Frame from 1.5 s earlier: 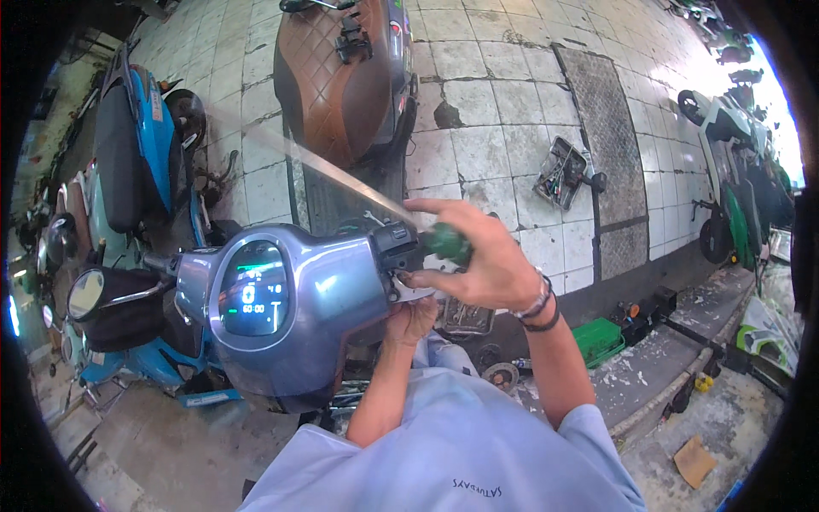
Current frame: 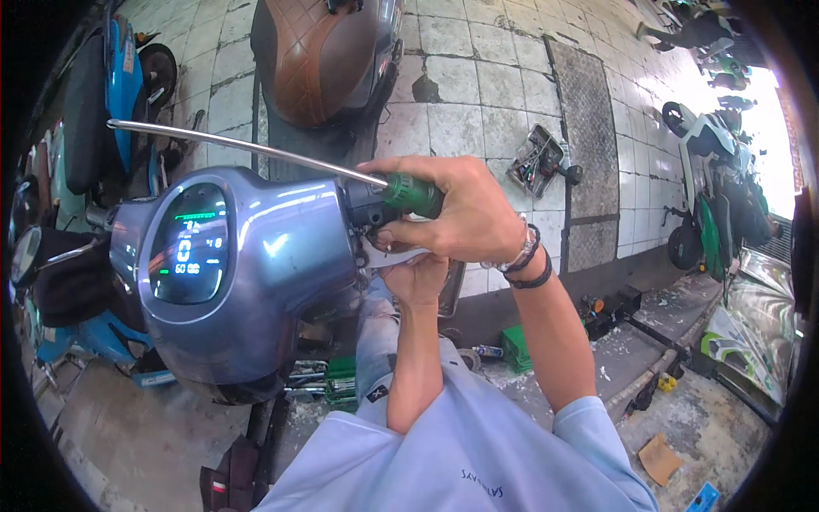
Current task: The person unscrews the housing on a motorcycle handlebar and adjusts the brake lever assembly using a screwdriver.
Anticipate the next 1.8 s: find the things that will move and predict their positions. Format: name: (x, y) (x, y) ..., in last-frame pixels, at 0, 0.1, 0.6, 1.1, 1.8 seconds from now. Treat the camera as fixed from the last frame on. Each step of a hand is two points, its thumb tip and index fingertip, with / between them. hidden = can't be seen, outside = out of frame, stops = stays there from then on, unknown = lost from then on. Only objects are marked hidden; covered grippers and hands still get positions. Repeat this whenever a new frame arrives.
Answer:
long screwdriver with green handle: (339, 172) (339, 172) (315, 177) (424, 342) (362, 349)
left hand: (365, 237)/(379, 220) (362, 240)/(376, 220) (390, 280)/(410, 276) (375, 193)/(369, 125) (382, 223)/(351, 189)
right hand: (393, 228)/(372, 170) (391, 228)/(370, 169) (378, 224)/(368, 169) (465, 369)/(473, 356) (393, 371)/(393, 370)

